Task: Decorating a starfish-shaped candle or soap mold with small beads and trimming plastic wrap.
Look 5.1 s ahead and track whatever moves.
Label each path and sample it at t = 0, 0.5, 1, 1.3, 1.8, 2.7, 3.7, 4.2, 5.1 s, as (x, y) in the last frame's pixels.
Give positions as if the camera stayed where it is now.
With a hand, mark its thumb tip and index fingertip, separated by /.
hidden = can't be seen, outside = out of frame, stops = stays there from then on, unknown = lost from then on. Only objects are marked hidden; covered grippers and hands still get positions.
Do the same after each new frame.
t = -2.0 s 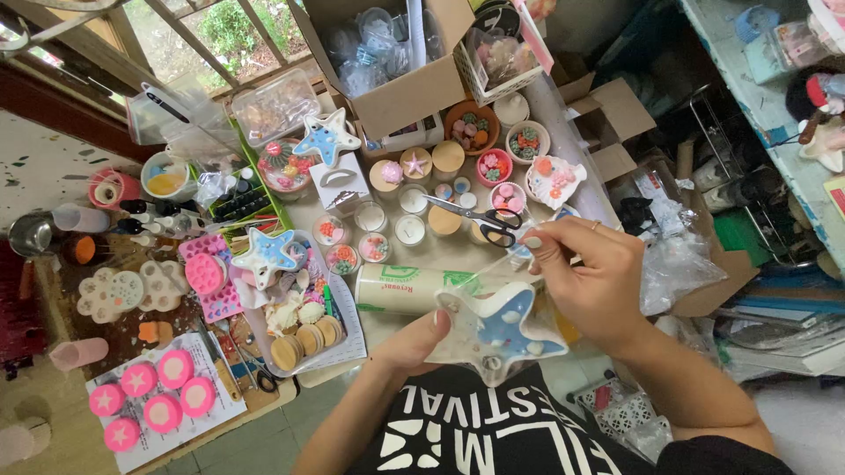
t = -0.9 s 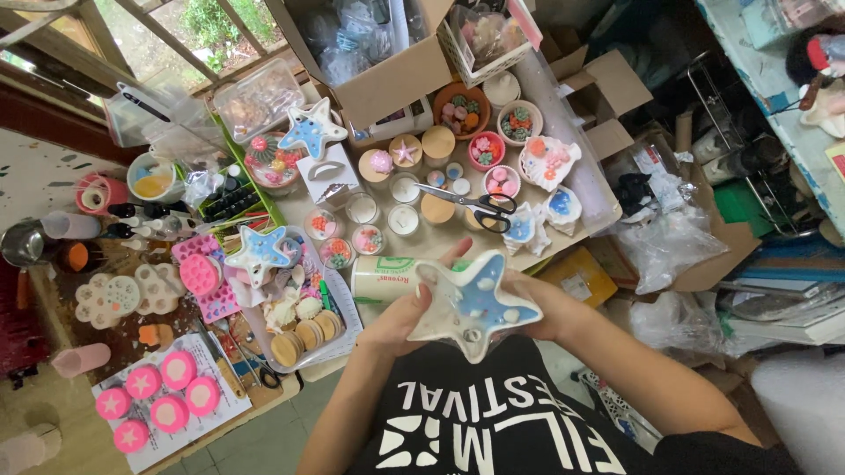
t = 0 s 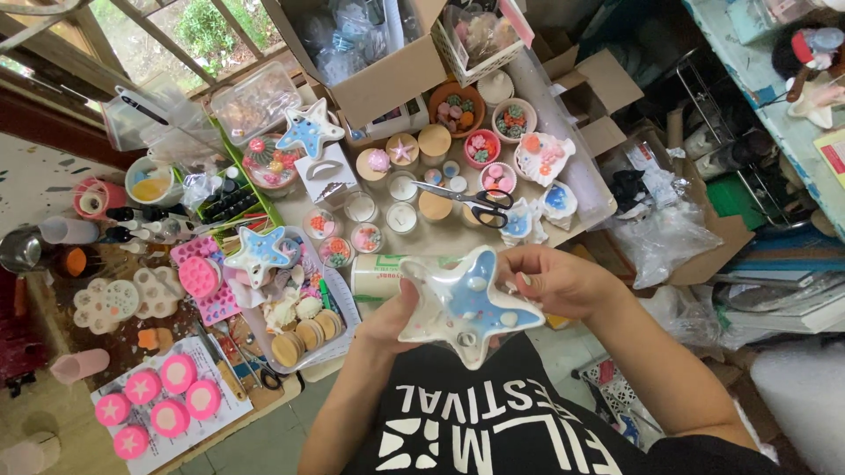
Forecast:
blue and white starfish candle: (467, 305) (478, 300) (481, 306) (487, 326) (485, 362) (482, 308) (469, 251) (487, 262) (493, 265)
left hand: (400, 282)/(475, 274) (422, 279)/(471, 275) (435, 277)/(485, 275) (446, 291)/(492, 314) (444, 319)/(493, 342) (429, 280)/(467, 284) (430, 244)/(458, 239) (440, 256)/(481, 245) (454, 247)/(487, 226)
right hand: (521, 283)/(519, 286) (507, 276)/(480, 276) (510, 285)/(477, 285) (515, 306)/(489, 306) (508, 325)/(487, 299) (491, 283)/(497, 266) (532, 243)/(499, 219) (541, 238)/(517, 232) (499, 316)/(525, 243)

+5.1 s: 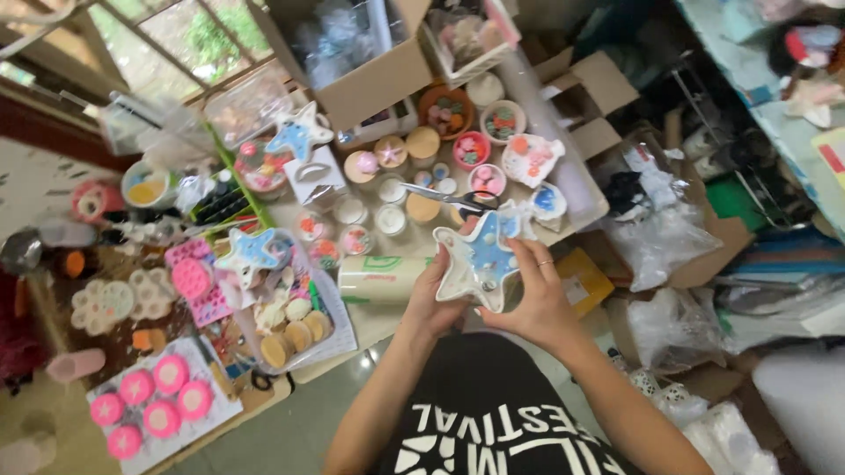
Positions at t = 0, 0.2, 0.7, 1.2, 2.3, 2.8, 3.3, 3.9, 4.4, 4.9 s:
blue and white starfish candle: (478, 261) (503, 281) (595, 474) outside hidden hidden hidden hidden hidden hidden
plastic wrap roll with green print: (407, 281) (407, 281) (407, 281) (407, 281) (407, 281) (407, 281) (407, 281) (407, 281) (432, 302) (422, 321)
left hand: (440, 241)/(474, 222) (467, 263)/(496, 255) (569, 435)/(586, 429) outside unknown
right hand: (482, 312)/(509, 239) (500, 331)/(539, 264) outside/(639, 468) outside (664, 385)/(686, 388) (640, 391)/(663, 395) outside (521, 381)/(525, 381) (494, 296)/(498, 277) (480, 317)/(481, 309)

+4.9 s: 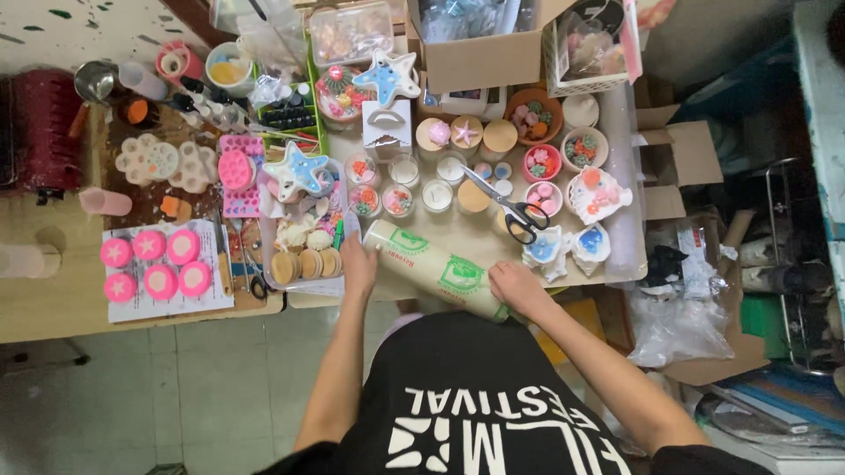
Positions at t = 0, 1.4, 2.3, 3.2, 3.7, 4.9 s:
left hand: (375, 245)/(357, 230) (442, 260)/(440, 240) (476, 271)/(482, 265) (495, 264)/(497, 259) (491, 254)/(492, 250) (467, 301)/(466, 300)
right hand: (491, 281)/(494, 275) (482, 268)/(488, 269) (500, 276)/(497, 268) (516, 266)/(516, 267) (509, 278)/(511, 266) (500, 328)/(498, 322)

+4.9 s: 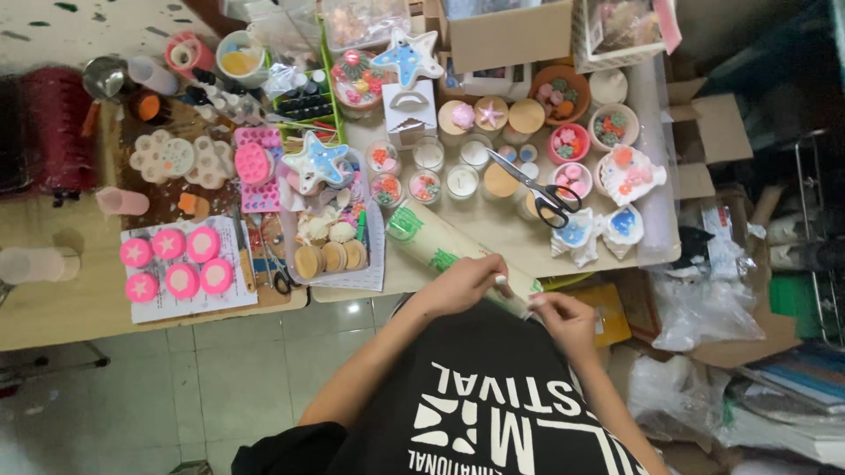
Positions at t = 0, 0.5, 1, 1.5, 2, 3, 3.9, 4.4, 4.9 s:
blue and white starfish candle: (408, 58) (408, 58) (408, 58) (408, 58) (387, 46) (491, 132) (490, 214) (482, 232) (483, 229)
plastic wrap roll with green print: (462, 260) (461, 258) (469, 283) (451, 257) (430, 253) (435, 254) (463, 259) stops
left hand: (503, 279)/(501, 278) (525, 273)/(530, 268) (506, 225)/(508, 226) (481, 208)/(479, 212) (476, 252)/(479, 251) (469, 228)/(474, 226) (489, 195)/(488, 201) (490, 165)/(490, 173) (500, 176)/(499, 186)
right hand: (532, 307)/(530, 301) (539, 273)/(528, 272) (526, 251)/(518, 257) (532, 238)/(540, 231) (379, 68)/(406, 44) (483, 179)/(537, 84) (495, 237)/(507, 195) (519, 220)/(503, 218) (517, 207)/(498, 206)

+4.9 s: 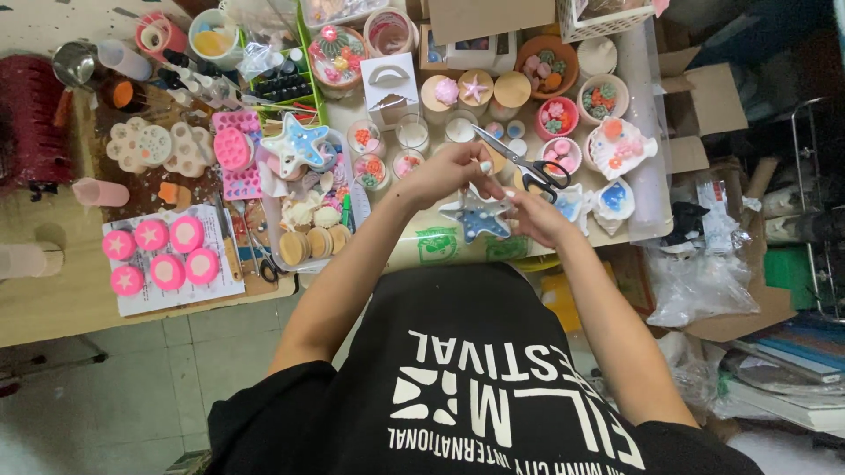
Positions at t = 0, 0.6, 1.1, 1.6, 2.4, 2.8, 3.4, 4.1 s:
blue and white starfish candle: (475, 215) (469, 224) (484, 233) (492, 239) (494, 234) (489, 231) (484, 225) (489, 230)
left hand: (489, 162)/(488, 172) (487, 155)/(485, 166) (495, 147)/(499, 156) (485, 212)/(482, 210) (497, 206)/(500, 205) (492, 204)/(491, 209) (487, 196)/(493, 205) (488, 218)/(497, 215)
right hand: (508, 192)/(489, 192) (472, 208)/(463, 205) (506, 186)/(473, 216) (544, 198)/(514, 196) (507, 196)/(494, 217) (520, 192)/(495, 226) (522, 230)/(523, 226) (533, 216)/(530, 216)

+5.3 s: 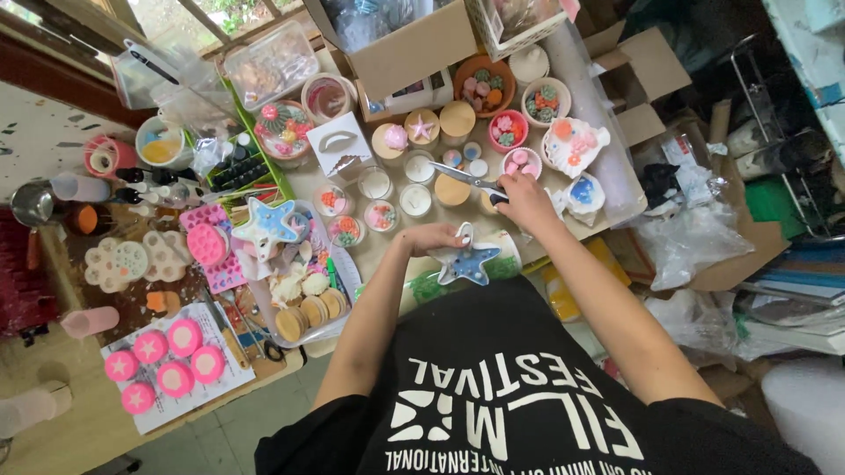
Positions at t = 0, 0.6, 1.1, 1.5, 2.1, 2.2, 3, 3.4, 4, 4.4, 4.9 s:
blue and white starfish candle: (465, 260) (452, 240) (450, 242) (445, 236) (435, 226) (436, 226) (431, 216) (374, 175) (331, 212) (353, 204) (360, 203)
large black-handled scissors: (483, 185) (561, 242) (539, 267) (545, 271) (477, 304) (497, 306) (419, 284) (450, 248) (430, 186) (429, 186) (417, 196)
left hand: (469, 243)/(467, 254) (446, 231)/(447, 236) (441, 235)/(444, 235) (428, 230)/(426, 230) (416, 215)/(411, 220) (415, 215)/(407, 219) (410, 202)/(423, 204) (340, 169)/(367, 167) (265, 226)/(303, 194) (280, 219)/(313, 185) (282, 221)/(317, 184)
right hand: (498, 208)/(500, 186) (582, 263)/(588, 223) (562, 279)/(561, 254) (563, 289)/(574, 260) (498, 327)/(508, 300) (511, 330)/(526, 302) (440, 311)/(457, 290) (457, 275)/(472, 265) (444, 201)/(447, 182) (433, 181)/(434, 164) (424, 279)/(412, 260)

